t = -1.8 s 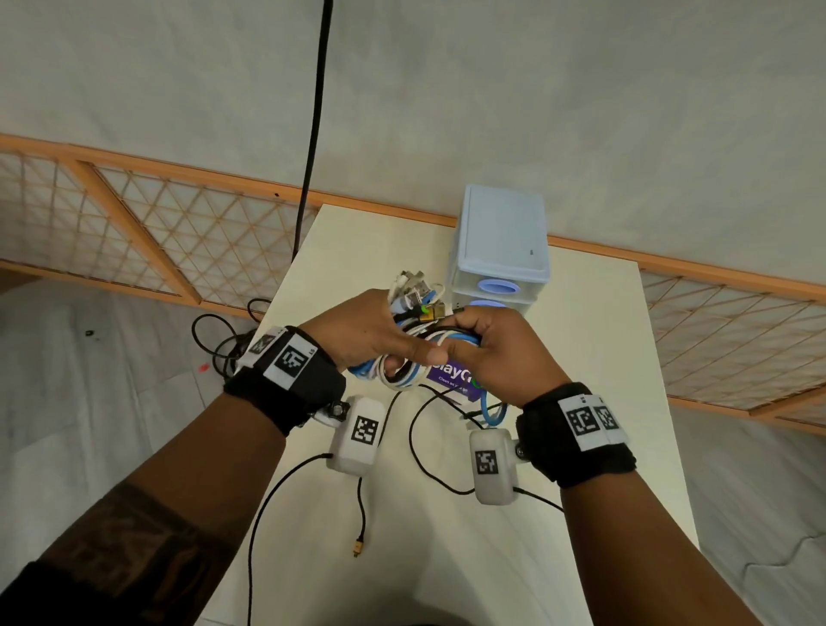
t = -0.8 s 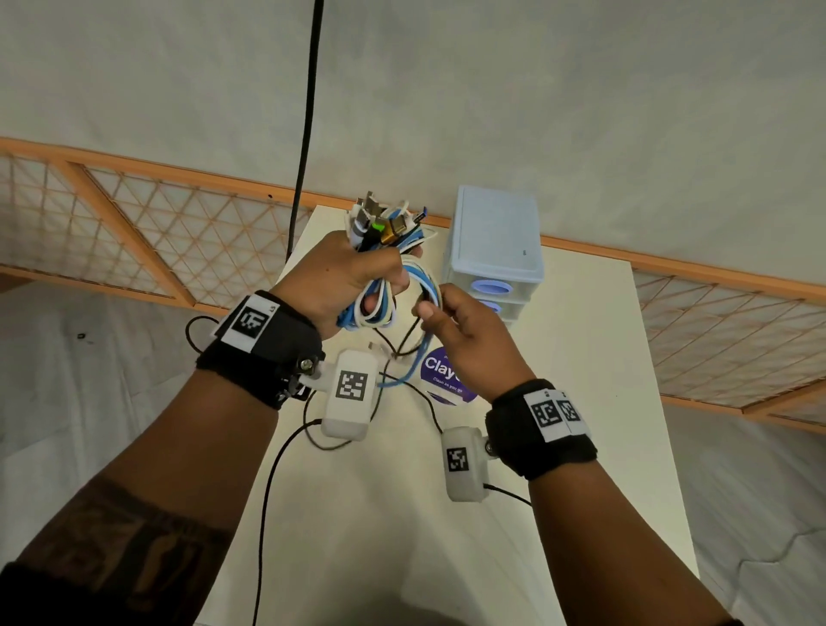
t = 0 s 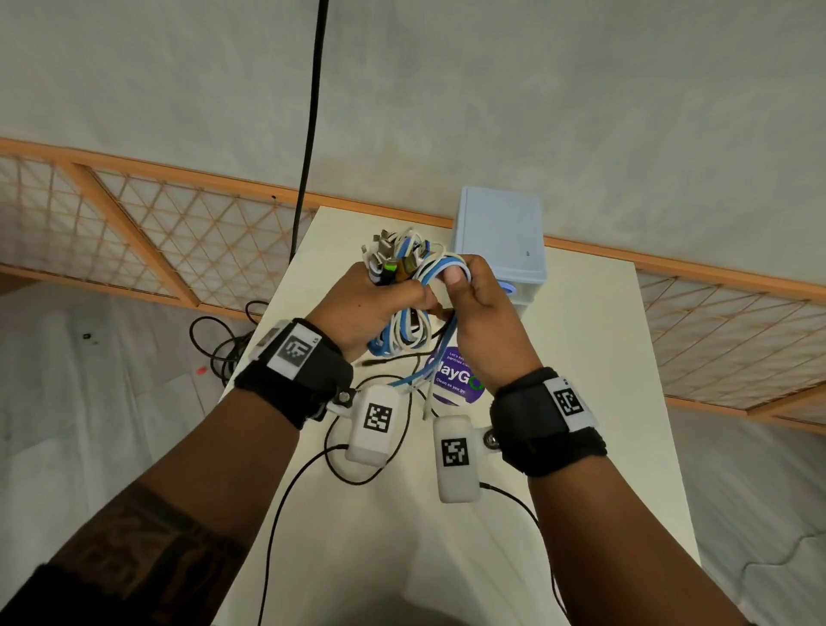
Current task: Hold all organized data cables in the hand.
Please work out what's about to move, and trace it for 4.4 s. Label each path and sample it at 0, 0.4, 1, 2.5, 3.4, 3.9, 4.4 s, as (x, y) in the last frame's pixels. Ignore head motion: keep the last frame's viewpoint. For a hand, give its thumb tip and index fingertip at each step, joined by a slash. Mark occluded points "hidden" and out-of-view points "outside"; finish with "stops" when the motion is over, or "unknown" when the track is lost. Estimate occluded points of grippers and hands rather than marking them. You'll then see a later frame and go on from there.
bundle of data cables: (407, 292) (425, 307) (406, 272) (403, 312) (391, 311) (425, 325) (413, 314)
left hand: (431, 295)/(444, 283) (453, 318)/(468, 302) (428, 269)/(432, 267) (424, 339)/(422, 330) (428, 295)/(423, 311) (455, 319)/(455, 315) (436, 317)/(438, 323)
right hand: (453, 267)/(438, 273) (476, 271)/(434, 267) (418, 310)/(438, 260) (427, 330)/(441, 302) (471, 277)/(443, 285) (487, 269)/(451, 263) (482, 257)/(438, 251)

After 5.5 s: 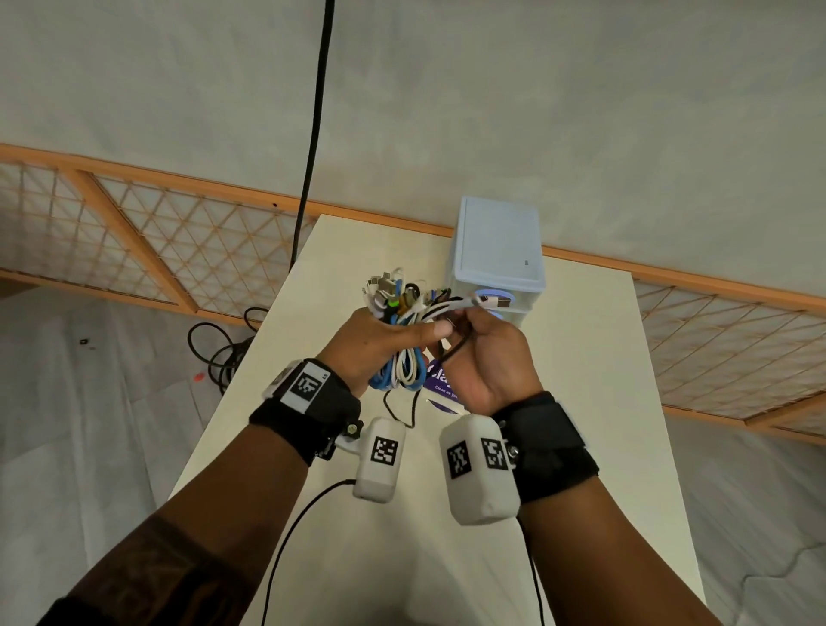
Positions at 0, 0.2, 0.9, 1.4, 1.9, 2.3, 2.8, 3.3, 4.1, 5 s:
bundle of data cables: (404, 333) (410, 338) (392, 285) (389, 315) (415, 322) (410, 325) (405, 319) (366, 278) (385, 324) (416, 332)
left hand: (444, 330)/(442, 317) (452, 351)/(453, 317) (415, 280)/(419, 287) (426, 306)/(406, 315) (458, 338)/(449, 304) (439, 330)/(437, 307) (438, 319)/(431, 296) (392, 280)/(388, 276) (411, 330)/(417, 301) (447, 335)/(445, 319)
right hand: (457, 312)/(447, 306) (453, 311)/(426, 294) (433, 341)/(417, 370) (491, 299)/(486, 322) (457, 322)/(443, 287) (449, 298)/(446, 289) (442, 297)/(456, 274) (435, 362)/(421, 378) (437, 302)/(420, 306) (472, 290)/(445, 342)

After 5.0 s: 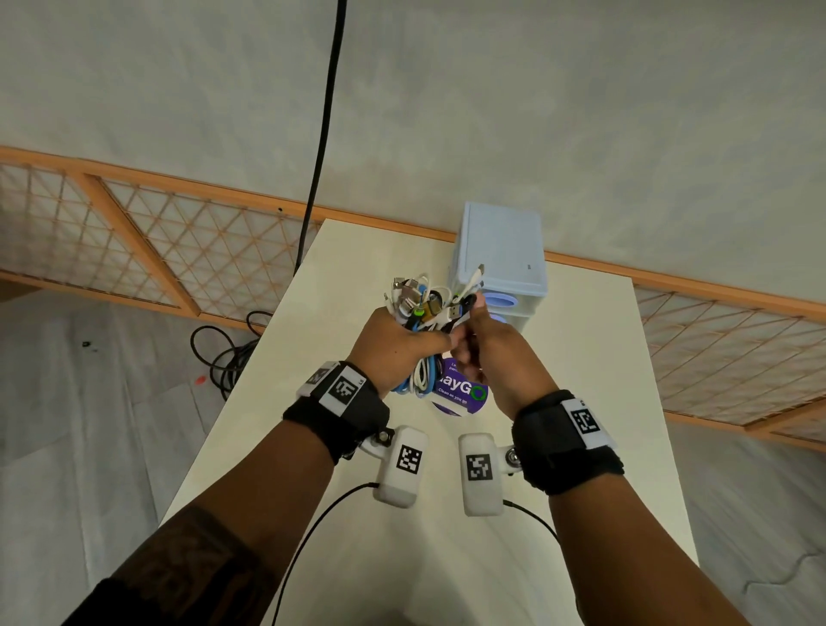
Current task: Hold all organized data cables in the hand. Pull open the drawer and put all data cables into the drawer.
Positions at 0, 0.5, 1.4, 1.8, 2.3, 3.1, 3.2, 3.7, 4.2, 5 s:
bundle of data cables: (423, 333) (436, 338) (420, 344) (422, 343) (419, 347) (484, 334) (484, 336) (498, 345) (499, 347) (486, 338)
clear drawer with blue handle: (488, 318) (488, 318) (488, 318) (488, 318) (492, 320) (500, 362) (500, 362) (500, 362) (500, 362) (491, 350)
left hand: (453, 336)/(452, 321) (465, 333)/(459, 338) (451, 345)/(438, 341) (448, 346)/(441, 348) (444, 349)/(439, 349) (497, 336)/(486, 339) (495, 339)/(479, 343) (514, 347)/(500, 351) (490, 326)/(481, 334) (479, 337)/(447, 305)
right hand: (478, 292)/(452, 343) (484, 345)/(450, 373) (514, 308)/(505, 311) (514, 307)/(507, 306) (503, 311)/(495, 313) (519, 384)/(510, 405) (545, 370)/(551, 390) (491, 321)/(499, 337) (490, 308)/(491, 344) (522, 301)/(534, 298)

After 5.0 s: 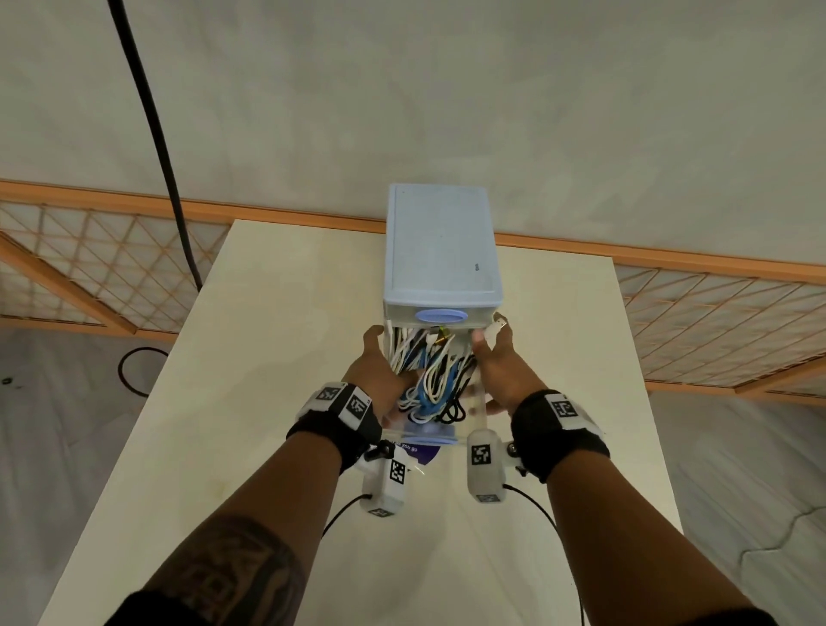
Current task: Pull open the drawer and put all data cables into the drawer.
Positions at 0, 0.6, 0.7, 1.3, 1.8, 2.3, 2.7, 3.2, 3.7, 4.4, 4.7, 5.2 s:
bundle of data cables: (431, 372) (428, 365) (428, 364) (429, 360) (434, 357) (413, 351) (415, 385) (419, 365) (430, 355) (440, 348) (440, 343) hidden
clear drawer with blue handle: (432, 398) (428, 398) (428, 397) (426, 391) (434, 384) (425, 390) (412, 402) (427, 401) (427, 383) (432, 360) (431, 354) (435, 336)
left hand: (423, 371)/(382, 329) (441, 370)/(381, 316) (435, 367)/(379, 315) (436, 363)/(384, 324) (447, 352)/(384, 312) (419, 340)/(387, 330) (406, 345)/(382, 337) (404, 349)/(379, 327) (436, 345)/(392, 314) (436, 339)/(390, 307) (421, 343)/(386, 290) (418, 331)/(393, 306)
right hand: (471, 324)/(490, 311) (444, 345)/(451, 345) (451, 344)/(453, 345) (443, 323)/(475, 316) (452, 326)/(467, 311) (419, 308)/(431, 339) (381, 319)/(384, 342) (405, 337)/(423, 359) (454, 309)/(457, 336) (451, 331)/(481, 312) (445, 357)/(475, 309) (464, 332)/(488, 318)

